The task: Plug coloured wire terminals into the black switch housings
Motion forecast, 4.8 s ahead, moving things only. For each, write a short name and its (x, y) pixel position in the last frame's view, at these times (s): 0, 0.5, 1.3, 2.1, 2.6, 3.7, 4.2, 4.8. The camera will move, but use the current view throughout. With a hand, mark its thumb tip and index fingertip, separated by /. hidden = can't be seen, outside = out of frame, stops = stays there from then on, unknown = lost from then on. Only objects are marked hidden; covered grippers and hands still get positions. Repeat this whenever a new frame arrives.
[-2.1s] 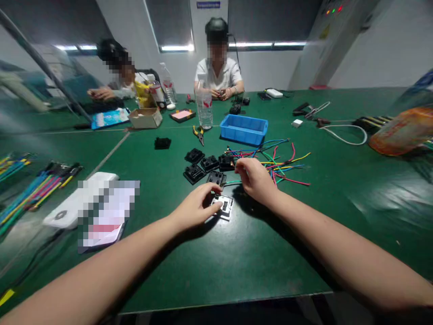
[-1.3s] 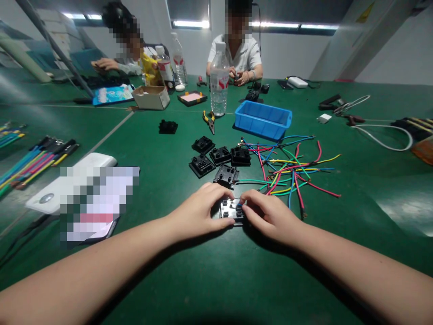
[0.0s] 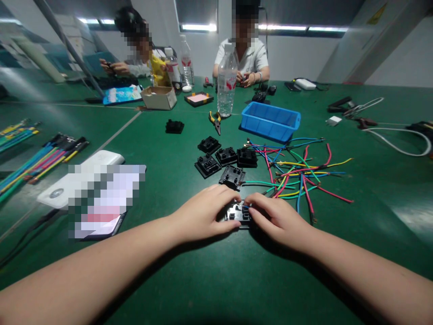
left hand: (239, 225)/(241, 204) (238, 214)/(240, 207) (236, 213)/(239, 212) (237, 218)/(240, 211) (235, 212)/(238, 209) (233, 208)/(235, 210) stops
right hand: (248, 211)/(242, 211) (250, 211)/(245, 213) (246, 222)/(239, 213) (250, 216)/(243, 211) (254, 212)/(247, 211) (254, 213)/(249, 211) (254, 213)/(250, 212) (256, 216)/(243, 212)

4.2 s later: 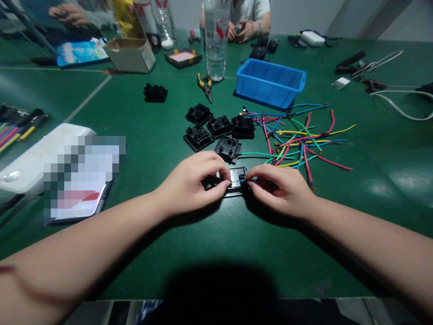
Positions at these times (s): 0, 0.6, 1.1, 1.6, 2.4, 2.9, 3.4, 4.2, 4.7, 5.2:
left hand: (228, 182)/(229, 184) (228, 181)/(229, 183) (227, 178)/(229, 181) (227, 180)/(228, 182) (229, 182)/(228, 184) (229, 182)/(228, 177) (232, 178)/(229, 172) (234, 177)/(221, 175) stops

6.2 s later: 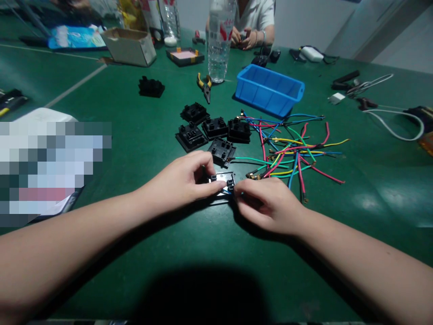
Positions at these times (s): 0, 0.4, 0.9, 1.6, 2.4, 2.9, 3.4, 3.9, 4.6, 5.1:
left hand: (224, 183)/(211, 179) (225, 187)/(214, 181) (226, 191)/(215, 183) (226, 192)/(219, 184) (224, 182)/(220, 179) (219, 161)/(219, 159) (265, 145)/(261, 149) (271, 151)/(267, 156) (218, 193)/(225, 189) (218, 202)/(219, 204)
right hand: (239, 203)/(236, 202) (240, 198)/(234, 191) (233, 204)/(226, 190) (232, 202)/(225, 189) (233, 201)/(224, 188) (233, 201)/(224, 188) (234, 200)/(231, 196) (233, 199)/(233, 198) (233, 199)/(220, 194) (235, 197)/(222, 192)

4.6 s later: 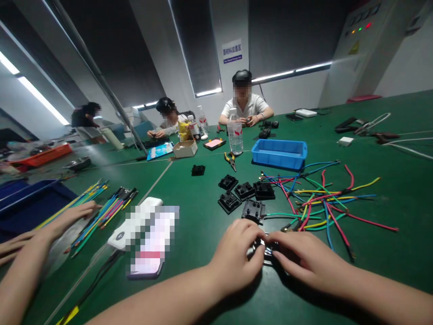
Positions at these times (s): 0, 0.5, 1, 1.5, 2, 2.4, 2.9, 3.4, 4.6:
blue wire with terminal: hidden hidden (271, 251) (272, 250) (272, 251) (274, 253) (273, 253) (272, 253) (291, 273)
left hand: (261, 247)/(266, 244) (263, 256)/(265, 258) (268, 270)/(273, 262) (265, 252)/(266, 250) (263, 246)/(266, 249) (264, 251)/(266, 244) (264, 243)/(263, 231) (264, 244)/(264, 235) (268, 260)/(271, 241)
right hand: (275, 253)/(263, 249) (277, 252)/(264, 247) (276, 252)/(265, 240) (276, 253)/(269, 243) (275, 253)/(268, 243) (277, 255)/(271, 243) (277, 255)/(273, 243) (277, 255)/(273, 244) (330, 218)/(305, 203)

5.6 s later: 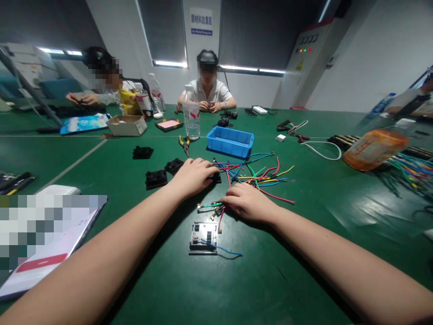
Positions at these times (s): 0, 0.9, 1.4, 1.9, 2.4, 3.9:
black switch housing: (156, 180) (148, 179) stops
black switch housing: (174, 166) (155, 160) stops
black switch housing: (214, 177) (195, 169) (185, 165) stops
left hand: (211, 180)/(219, 172) (212, 153)/(212, 154) (223, 173)/(223, 168) (249, 195)/(230, 178) unknown
right hand: (230, 206)/(221, 203) (230, 214)/(220, 200) (232, 201)/(226, 189) (237, 196)/(236, 167) (240, 204)/(230, 174) (257, 160)/(252, 160)

